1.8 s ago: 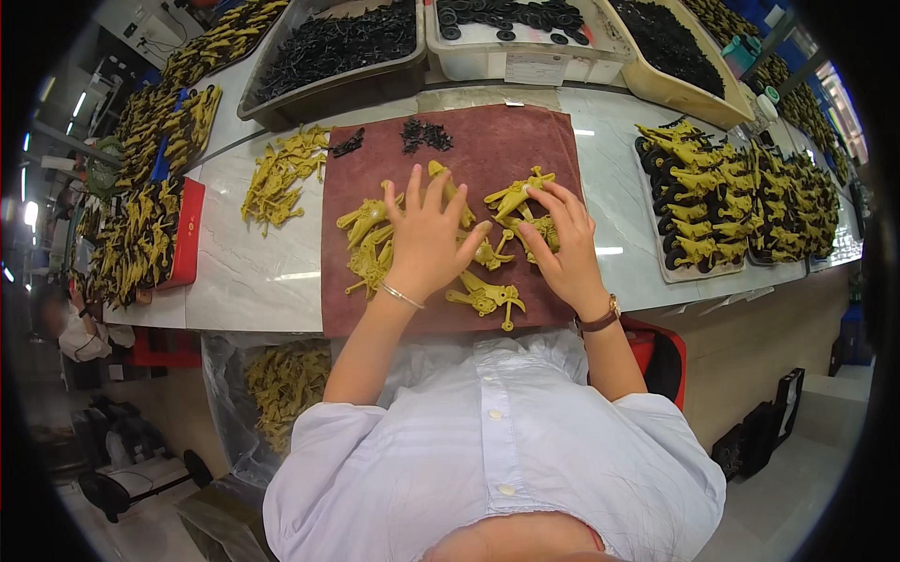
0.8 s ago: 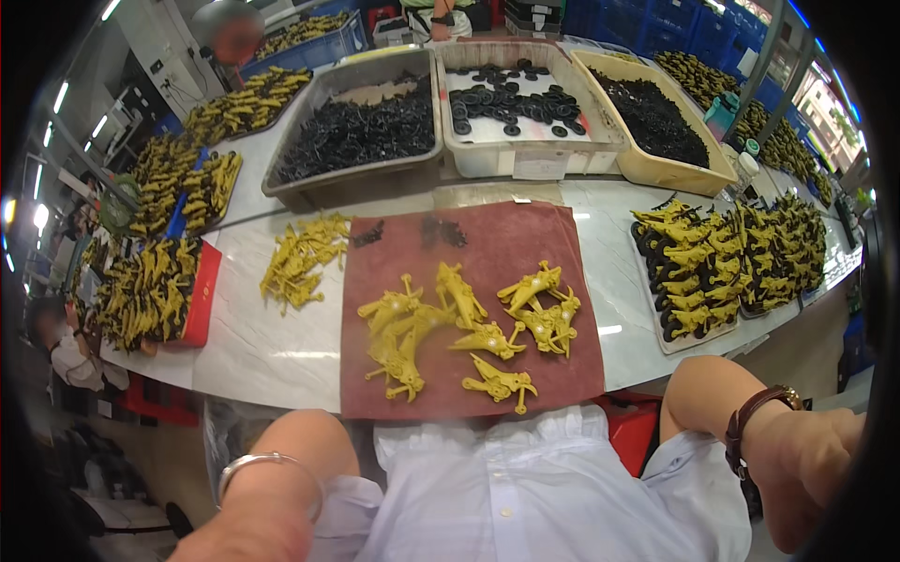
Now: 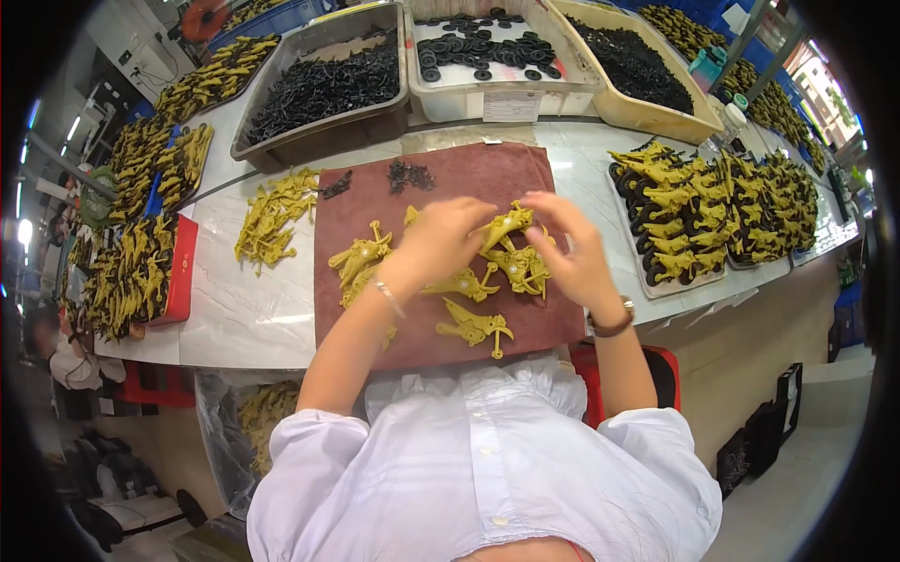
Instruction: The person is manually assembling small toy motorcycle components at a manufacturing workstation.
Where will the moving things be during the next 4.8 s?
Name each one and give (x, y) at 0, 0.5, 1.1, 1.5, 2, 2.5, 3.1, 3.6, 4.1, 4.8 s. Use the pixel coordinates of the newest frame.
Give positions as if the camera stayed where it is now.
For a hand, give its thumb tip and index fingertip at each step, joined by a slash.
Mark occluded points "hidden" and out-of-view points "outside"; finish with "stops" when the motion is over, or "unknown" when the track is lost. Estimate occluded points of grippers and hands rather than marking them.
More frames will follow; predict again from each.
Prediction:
yellow toy motorcycle frame: (506, 225) (493, 207) (493, 258) (491, 258) (495, 262) (508, 281) (448, 255) (467, 266) (459, 276) (485, 195)
yellow toy frame half: hidden hidden hidden hidden hidden hidden (567, 197) (593, 202) stops
left hand: (483, 232)/(493, 210) (489, 232)/(487, 214) (450, 261)/(455, 245) (433, 246)/(444, 227) (461, 242)/(481, 235) (506, 317)/(512, 288) (464, 281)/(459, 275) (478, 292)/(482, 288) (468, 289)/(461, 288) (484, 302)/(488, 266)
right hand: (546, 230)/(536, 199) (506, 251)/(502, 221) (539, 272)/(524, 254) (524, 297)/(520, 283) (503, 320)/(507, 304) (521, 304)/(517, 285) (578, 225)/(576, 216) (523, 245)/(514, 223) (470, 293)/(454, 262) (512, 199)/(504, 191)

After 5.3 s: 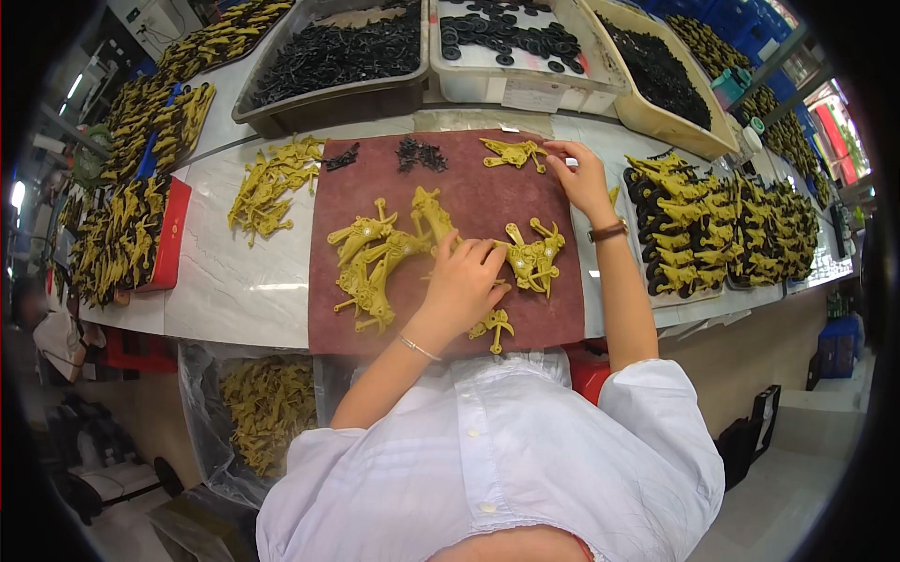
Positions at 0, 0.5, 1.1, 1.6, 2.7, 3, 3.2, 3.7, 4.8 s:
yellow toy motorcycle frame: (527, 257) (521, 261) (501, 258) (488, 272) (520, 191) stops
yellow toy motorcycle frame: (548, 249) (548, 249) (548, 249) (548, 249) (545, 253) (555, 251) (537, 268) (538, 292) (530, 249)
yellow toy frame half: hidden hidden hidden hidden hidden hidden hidden (564, 270) (606, 218)
left hand: (501, 286)/(503, 252) (502, 279)/(507, 249) (495, 251)/(493, 236) (492, 269)/(493, 233) (531, 295)/(541, 255) (538, 276)/(530, 235) (533, 276)/(530, 261) (537, 299)/(530, 294) (494, 338)/(508, 304)
right hand: (551, 165)/(546, 152) (550, 282)/(535, 271) (520, 281)/(520, 252) (517, 271)/(510, 246) (549, 253)/(553, 226) (555, 271)/(567, 240) (539, 294)/(553, 269) (590, 275)/(590, 272) (558, 248)/(553, 238)

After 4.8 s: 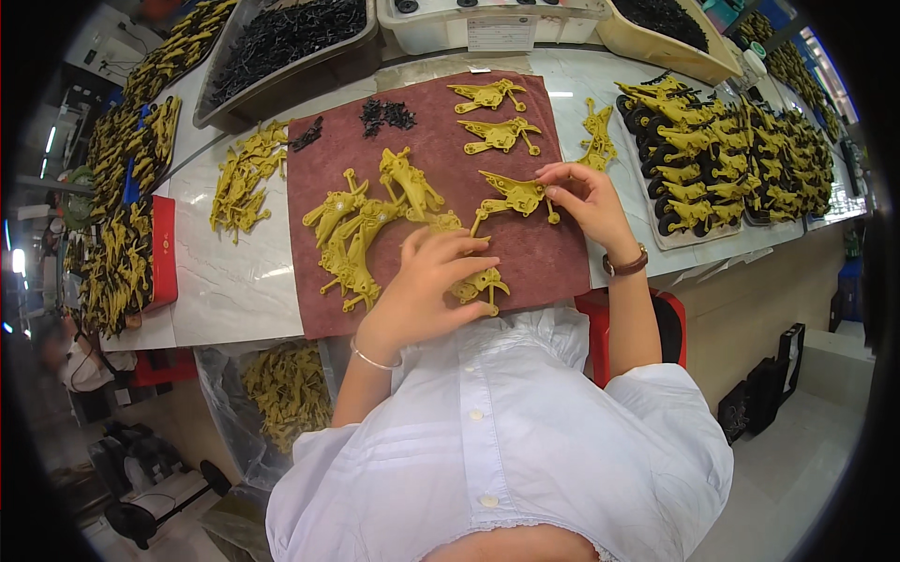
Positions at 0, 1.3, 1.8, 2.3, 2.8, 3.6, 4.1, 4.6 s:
yellow toy motorcycle frame: (444, 228) (445, 249) (459, 230) (578, 253) (612, 224) (515, 222) (487, 221) (484, 249)
yellow toy frame half: hidden (550, 173) (588, 168) stops
left hand: (485, 300)/(495, 261) (459, 255)/(448, 256) (458, 240)/(451, 234) (525, 257)/(533, 243) (520, 273)/(537, 237) (490, 238)/(482, 194) (451, 232)/(436, 208) (479, 273)/(474, 269)
right hand: (548, 191)/(541, 181) (572, 201)/(571, 192) (506, 270)/(514, 239) (593, 269)/(601, 248) (618, 236)/(627, 226) (526, 247)/(540, 241) (496, 270)/(488, 253) (502, 262)/(496, 250)

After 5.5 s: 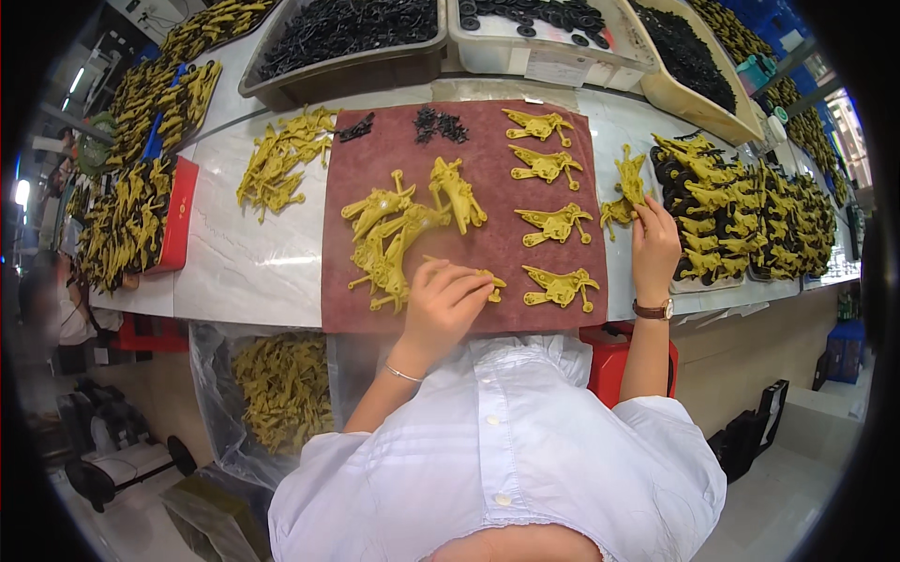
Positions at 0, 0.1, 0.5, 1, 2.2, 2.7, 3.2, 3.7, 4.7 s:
yellow toy motorcycle frame: (457, 192) (457, 192) (457, 192) (482, 197) (503, 250) (502, 257) (496, 212) (459, 222) (460, 224)
yellow toy frame half: hidden hidden hidden hidden (601, 196) (620, 199) hidden hidden hidden
yellow toy motorcycle frame: (423, 218) (423, 218) (423, 218) (423, 218) (423, 218) (423, 218) (425, 213) (391, 196) (277, 241)
yellow toy motorcycle frame: (388, 274) (388, 274) (388, 274) (388, 274) (388, 274) (388, 274) (388, 274) (388, 274) (373, 255)
left hand: (479, 298)/(488, 290) (478, 304)/(487, 291) (465, 266)/(462, 237) (451, 217)/(451, 208) (508, 273)/(510, 266) (506, 274)/(504, 265) (430, 235)/(425, 197) (387, 227)/(375, 194) (300, 259)/(270, 241)
right hand: (640, 219)/(640, 206) (635, 224)/(635, 210) (565, 245)/(569, 225) (535, 261)/(536, 232) (614, 222)/(627, 212) (614, 204)/(614, 188) (529, 224)/(527, 201) (489, 217)/(479, 202) (408, 305)/(386, 275)

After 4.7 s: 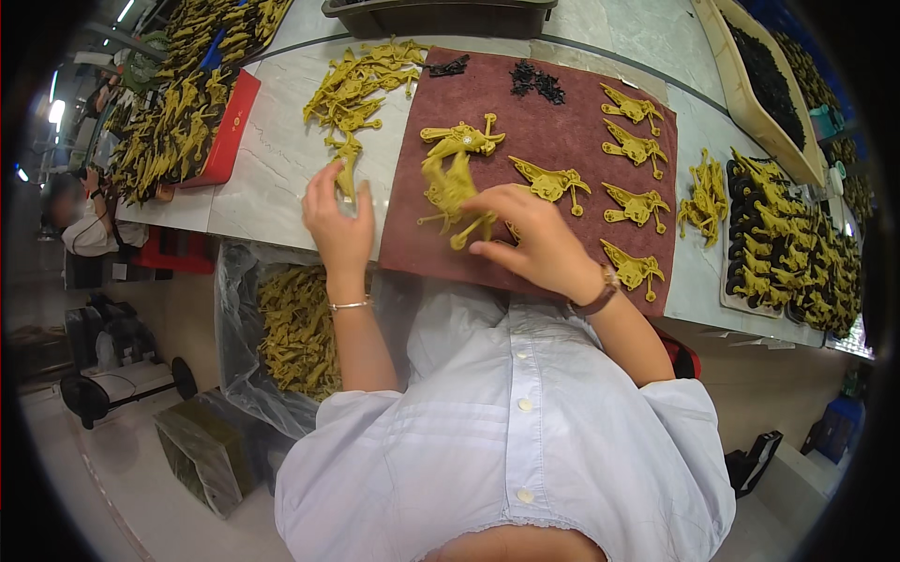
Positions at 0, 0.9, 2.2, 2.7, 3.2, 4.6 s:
yellow toy motorcycle frame: (453, 194) (719, 232) (734, 276) (658, 244) (549, 256) (532, 248)
yellow toy motorcycle frame: hidden (667, 176) (709, 264) stops
left hand: (365, 186)/(335, 162) (651, 210)/(653, 160) (683, 296)/(691, 291) (679, 239)/(681, 206) (548, 291)/(556, 278) (488, 133)/(472, 129)
right hand: (480, 254)/(465, 217) (694, 266)/(724, 235) (716, 298)/(739, 285) (643, 298)/(675, 259) (570, 300)/(574, 266) (626, 184)/(627, 163)

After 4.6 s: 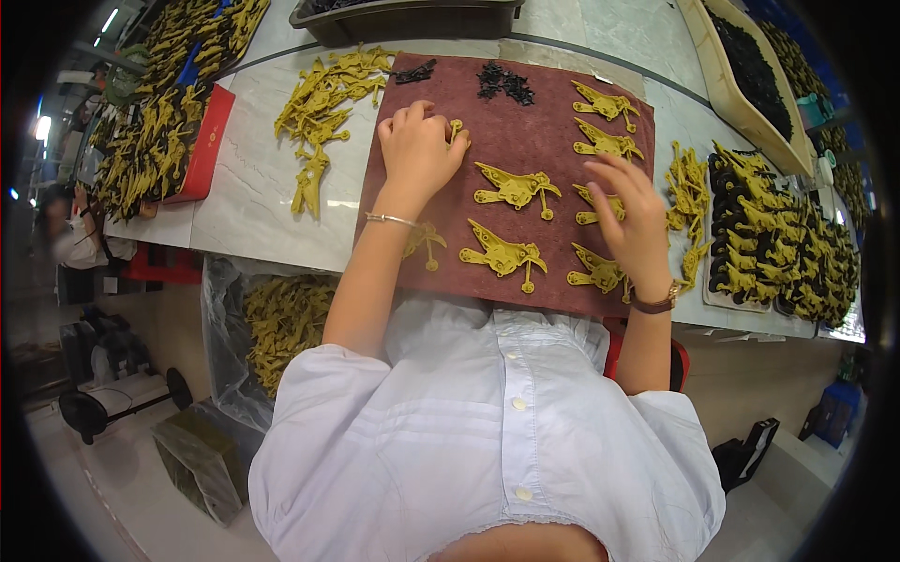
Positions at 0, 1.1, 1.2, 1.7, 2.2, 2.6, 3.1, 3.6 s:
yellow toy motorcycle frame: (308, 180) (308, 180) (308, 180) (308, 180) (316, 162) (434, 186) (532, 245) (443, 197)
yellow toy motorcycle frame: (433, 136) (527, 126) (525, 131) (521, 124) stops
left hand: (458, 139)/(443, 135) (520, 140)/(533, 131) (512, 147)/(532, 138) (504, 139)/(527, 115) (326, 172)/(301, 148) (411, 211)/(421, 171) (507, 265)/(521, 233) (464, 220)/(446, 221)
right hand: (599, 187)/(599, 165) (702, 171)/(704, 161) (699, 172)/(700, 162) (657, 167)/(660, 155) (590, 198)/(591, 184) (537, 206)/(526, 189) (542, 244)/(539, 232) (683, 193)/(685, 186)

